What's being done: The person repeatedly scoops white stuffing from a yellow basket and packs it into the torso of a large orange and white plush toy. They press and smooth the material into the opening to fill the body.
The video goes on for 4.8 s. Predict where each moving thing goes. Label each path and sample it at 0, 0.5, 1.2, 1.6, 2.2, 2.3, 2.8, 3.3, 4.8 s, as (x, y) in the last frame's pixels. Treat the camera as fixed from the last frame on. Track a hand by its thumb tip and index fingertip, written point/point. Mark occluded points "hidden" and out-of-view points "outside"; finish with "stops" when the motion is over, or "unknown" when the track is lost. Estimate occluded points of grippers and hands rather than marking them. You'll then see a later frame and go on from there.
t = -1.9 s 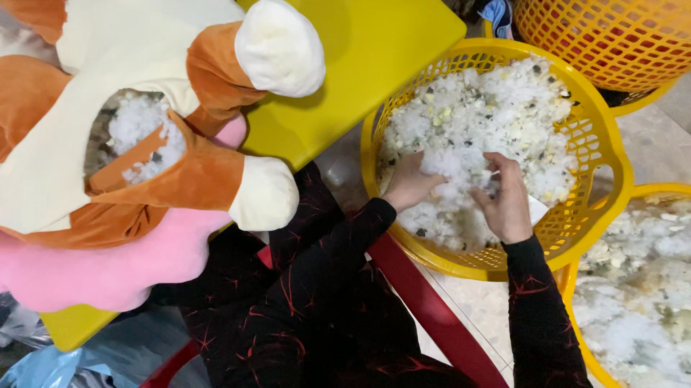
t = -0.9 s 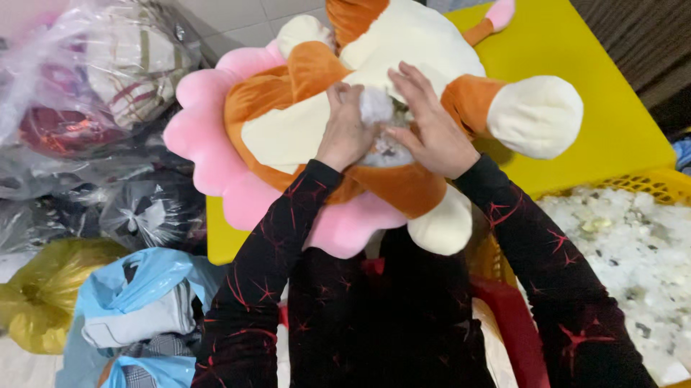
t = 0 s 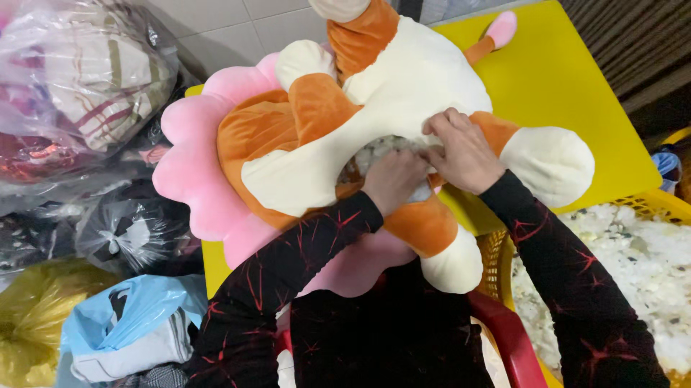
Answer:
orange and white plush toy with pink mane: (348, 140) (355, 138) (352, 131) (351, 143) (350, 147) (350, 151) (352, 152) (355, 150) (353, 160)
left hand: (413, 170)/(412, 167) (403, 172)/(399, 159) (444, 166)/(422, 126) (403, 152)/(395, 117) (386, 169)/(405, 93) (381, 173)/(405, 95) (390, 122)/(407, 90) (415, 186)/(445, 126) (382, 131)/(390, 101)
right hand: (427, 154)/(428, 131) (449, 195)/(456, 188) (530, 102)/(502, 84) (479, 172)/(444, 171) (398, 145)/(427, 73) (409, 137)/(436, 68) (428, 163)/(444, 116) (449, 144)/(466, 99) (400, 176)/(406, 173)

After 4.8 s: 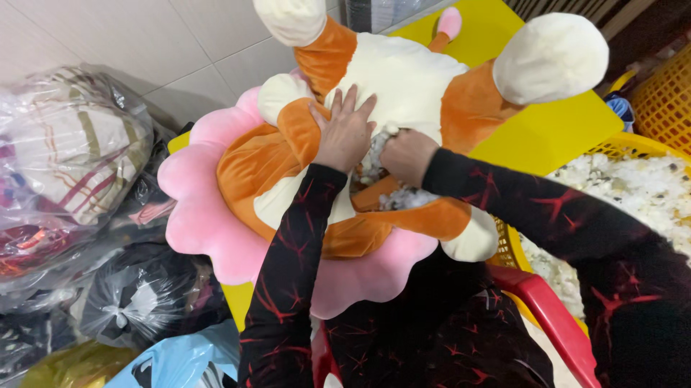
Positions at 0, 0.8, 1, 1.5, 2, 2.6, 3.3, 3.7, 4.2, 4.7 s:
orange and white plush toy with pink mane: (345, 162) (341, 147) (335, 148) (342, 149) (346, 139) (343, 152) (357, 147) (350, 149) stops
left hand: (373, 127)/(374, 97) (353, 143)/(352, 121) (341, 131)/(346, 122) (363, 145)/(366, 128) (405, 145)/(403, 142) (400, 159)/(398, 157) (399, 157)/(399, 156) (405, 153)/(406, 151) (401, 157)/(405, 151) (412, 102)/(422, 66)
right hand: (398, 165)/(402, 161) (399, 153)/(386, 139) (374, 171)/(365, 156) (397, 173)/(383, 162) (506, 63)/(548, 17) (546, 129)/(522, 139) (445, 183)/(446, 179) (430, 169)/(428, 170) (450, 169)/(452, 165) (436, 109)/(451, 76)

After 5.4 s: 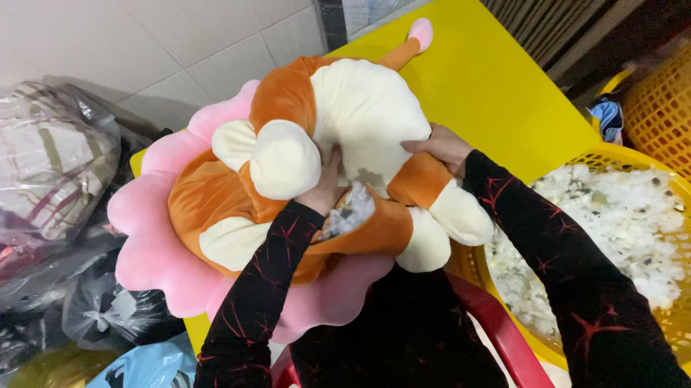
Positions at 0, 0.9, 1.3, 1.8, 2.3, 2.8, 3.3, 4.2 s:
left hand: (350, 189)/(334, 143) (273, 92)/(243, 69) (306, 137)/(305, 121) (357, 251)/(358, 227) (366, 192)/(359, 192) (381, 179)/(379, 172) (397, 140)/(407, 81) (382, 126)/(381, 123)
right hand: (403, 147)/(398, 133) (355, 139)/(349, 91) (429, 149)/(418, 110) (414, 294)/(400, 236) (418, 275)/(422, 227) (478, 137)/(531, 108) (476, 73)/(519, 44) (400, 112)/(405, 113)

